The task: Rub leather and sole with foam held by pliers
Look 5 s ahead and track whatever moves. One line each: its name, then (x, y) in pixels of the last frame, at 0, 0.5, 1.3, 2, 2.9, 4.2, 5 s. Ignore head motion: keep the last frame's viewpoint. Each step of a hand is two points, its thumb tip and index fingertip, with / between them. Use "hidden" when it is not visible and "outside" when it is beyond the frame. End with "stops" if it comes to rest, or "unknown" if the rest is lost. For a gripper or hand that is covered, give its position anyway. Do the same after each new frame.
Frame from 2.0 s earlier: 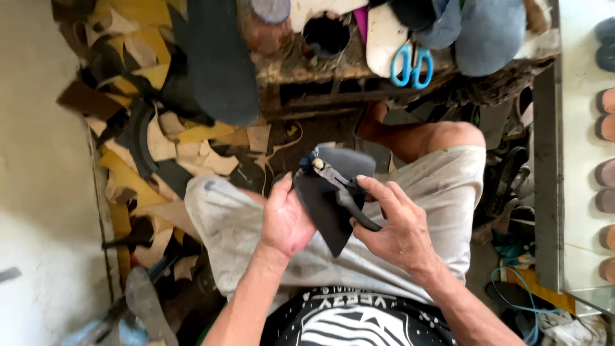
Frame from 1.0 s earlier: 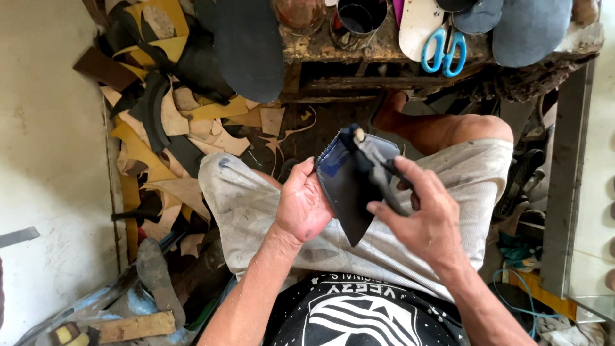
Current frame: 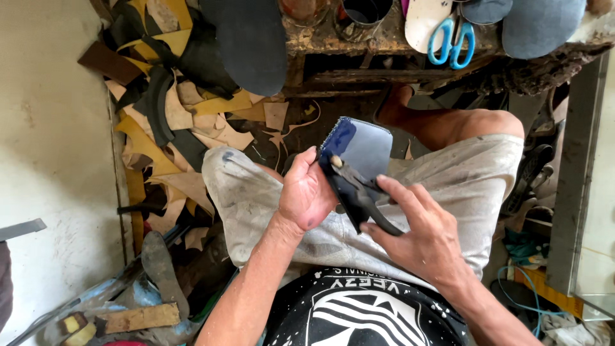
dark stitched leather piece: (357, 161) (343, 143) (341, 157) (338, 171) (346, 172) (339, 158) (328, 135)
black-handled pliers with foam pad: (364, 191) (383, 226) (403, 183) (407, 179) (383, 163) (389, 188) (374, 209)
left hand: (314, 149)/(334, 158) (292, 131)/(333, 121) (294, 139)/(329, 134) (289, 152)/(320, 150) (304, 152)/(336, 148) (295, 142)/(332, 137) (285, 133)/(320, 118)
right hand: (365, 226)/(382, 178) (383, 259)/(400, 215) (397, 214)/(417, 172) (390, 213)/(417, 168) (365, 196)/(400, 149) (373, 223)/(398, 177) (364, 245)/(386, 197)

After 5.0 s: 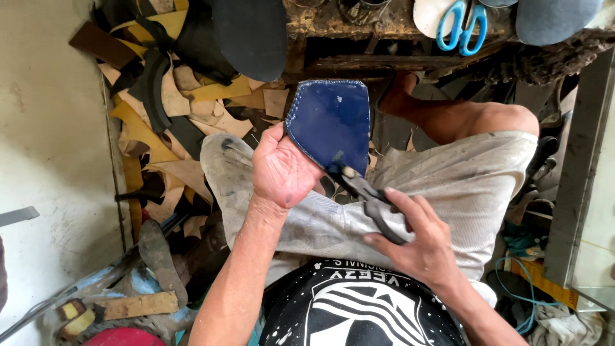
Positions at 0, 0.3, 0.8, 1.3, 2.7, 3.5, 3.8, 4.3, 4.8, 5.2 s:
dark stitched leather piece: (330, 125) (326, 124) (339, 127) (301, 121) (323, 119) (324, 119) (315, 112) (328, 120) (321, 112) (328, 121)
black-handled pliers with foam pad: (376, 202) (376, 208) (357, 177) (406, 167) (380, 190) (374, 190) (384, 180) (427, 153) (422, 165) (417, 156)
left hand: (285, 122)/(321, 106) (276, 121)/(314, 104) (296, 125)/(328, 123) (304, 153)/(301, 134) (313, 128)/(324, 115) (312, 123)/(328, 110) (285, 113)/(308, 101) (289, 114)/(313, 103) (289, 110)/(316, 99) (296, 116)/(317, 103)
right hand: (365, 238)/(389, 190) (366, 247)/(389, 198) (346, 215)/(374, 164) (387, 209)/(425, 160) (382, 234)/(398, 174) (378, 233)/(387, 175) (387, 223)/(404, 169) (400, 192)/(450, 145) (407, 217)/(448, 156) (400, 199)/(435, 141)

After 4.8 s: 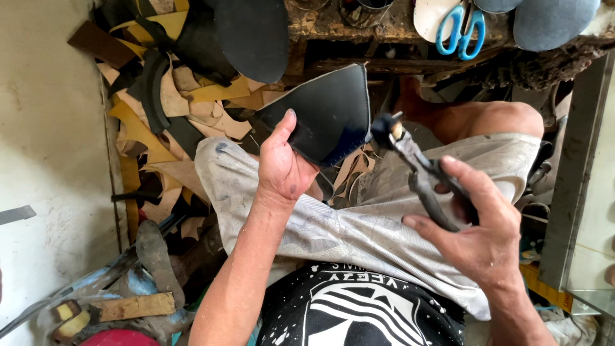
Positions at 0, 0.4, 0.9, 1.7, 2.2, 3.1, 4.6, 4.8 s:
dark stitched leather piece: (322, 115) (329, 124) (337, 136) (335, 140) (341, 148) (341, 147) (345, 156) (345, 154)
black-handled pliers with foam pad: (423, 168) (418, 159) (434, 150) (423, 187) (431, 158) (375, 198) (381, 204) (375, 207)
left hand: (291, 113)/(317, 102) (297, 118)/(318, 106) (302, 122)/(322, 114) (304, 125)/(326, 119) (307, 126)/(335, 125) (305, 120)/(335, 123) (300, 116)/(346, 123) (302, 116)/(349, 123)
right hand: (408, 220)/(448, 160) (400, 202)/(435, 145) (412, 199)/(451, 138) (417, 224)/(439, 171) (414, 203)/(448, 145) (376, 236)/(383, 183) (391, 242)/(386, 188) (390, 242)/(379, 191)

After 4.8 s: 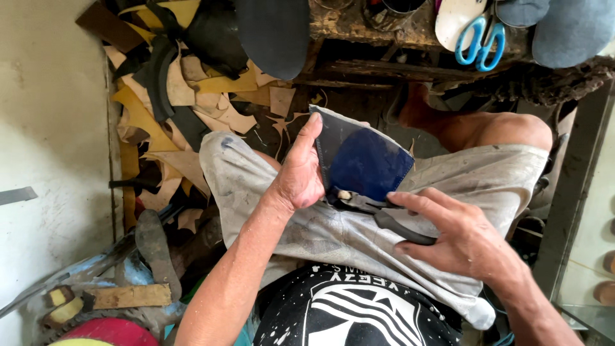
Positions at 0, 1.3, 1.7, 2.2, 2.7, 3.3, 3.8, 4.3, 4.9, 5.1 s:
dark stitched leather piece: (359, 157) (356, 183) (358, 169) (352, 173) (352, 172) (359, 170) (368, 169) (376, 173) (383, 176) (380, 168)
black-handled pliers with foam pad: (384, 211) (391, 186) (414, 181) (403, 170) (411, 185) (376, 178) (352, 181) (365, 198) (370, 204) (375, 211)
left hand: (319, 115)/(365, 125) (328, 168)/(346, 157) (322, 155)/(341, 147) (315, 158)/(338, 154) (309, 146)/(336, 141) (318, 148)/(357, 141) (317, 149)/(356, 133) (324, 148)/(362, 135) (326, 144)/(358, 130) (319, 141)/(346, 121)
right hand: (398, 248)/(390, 196) (386, 229)/(402, 173) (410, 227)/(428, 172) (395, 211)/(417, 162) (394, 218)/(428, 179) (356, 216)/(390, 172) (337, 217)/(370, 167) (352, 240)/(382, 189) (358, 246)/(385, 196) (365, 251)/(389, 203)

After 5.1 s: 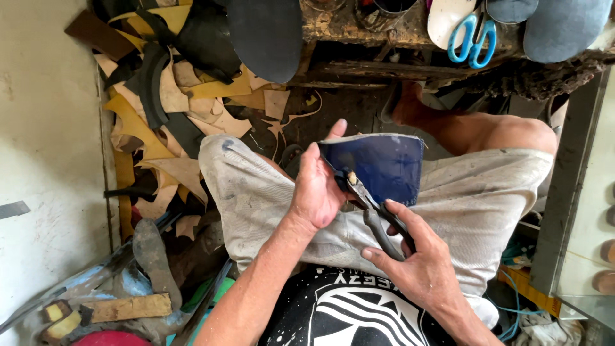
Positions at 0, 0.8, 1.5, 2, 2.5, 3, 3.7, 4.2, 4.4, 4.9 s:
dark stitched leather piece: (378, 168) (365, 158) (360, 153) (358, 146) (352, 150) (350, 161) (357, 156) (358, 158) (358, 156) (353, 152)
black-handled pliers with foam pad: (375, 211) (371, 191) (383, 214) (375, 206) (391, 189) (404, 165) (444, 160) (425, 151) (423, 144) (420, 137)
left hand: (316, 142)/(342, 122) (306, 140)/(330, 118) (299, 133)/(323, 112) (294, 130)/(316, 108) (290, 131)/(312, 109) (294, 137)/(319, 118) (291, 135)/(315, 112) (292, 135)/(326, 121) (286, 139)/(328, 138) (351, 205)/(363, 174)
right hand: (366, 252)/(388, 202) (363, 233)/(387, 177) (373, 252)/(394, 204) (363, 244)/(388, 195) (368, 226)/(404, 178) (381, 201)/(418, 156) (443, 188)/(450, 157) (433, 181)/(429, 150) (435, 170)/(425, 145) (436, 160)/(415, 141)

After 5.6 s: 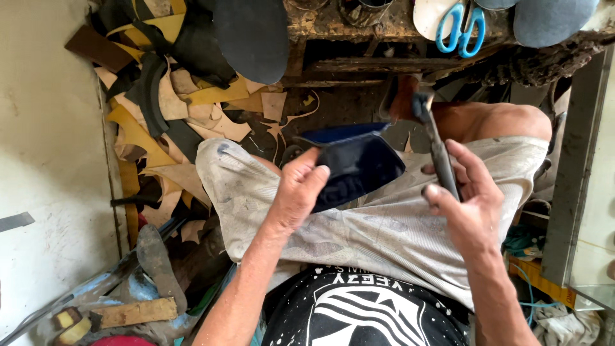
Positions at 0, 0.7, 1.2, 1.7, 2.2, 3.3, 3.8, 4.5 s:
dark stitched leather piece: (353, 165) (339, 149) (351, 155) (350, 152) (350, 150) (355, 149) (356, 147) (361, 144)
black-handled pliers with foam pad: (439, 149) (443, 186) (419, 142) (415, 140) (416, 137) (409, 148) (404, 153) (401, 160)
left hand: (329, 169)/(344, 155) (303, 155)/(313, 132) (320, 162)/(322, 137) (323, 162)/(322, 133) (312, 168)/(322, 139) (328, 158)/(341, 142) (334, 177)/(342, 149) (338, 173)/(345, 152)
right hand: (428, 190)/(454, 142) (438, 231)/(456, 176) (422, 181)/(417, 137) (417, 179)/(414, 134) (416, 178)/(415, 135) (403, 185)/(413, 138) (399, 189)/(408, 144) (397, 199)/(405, 152)

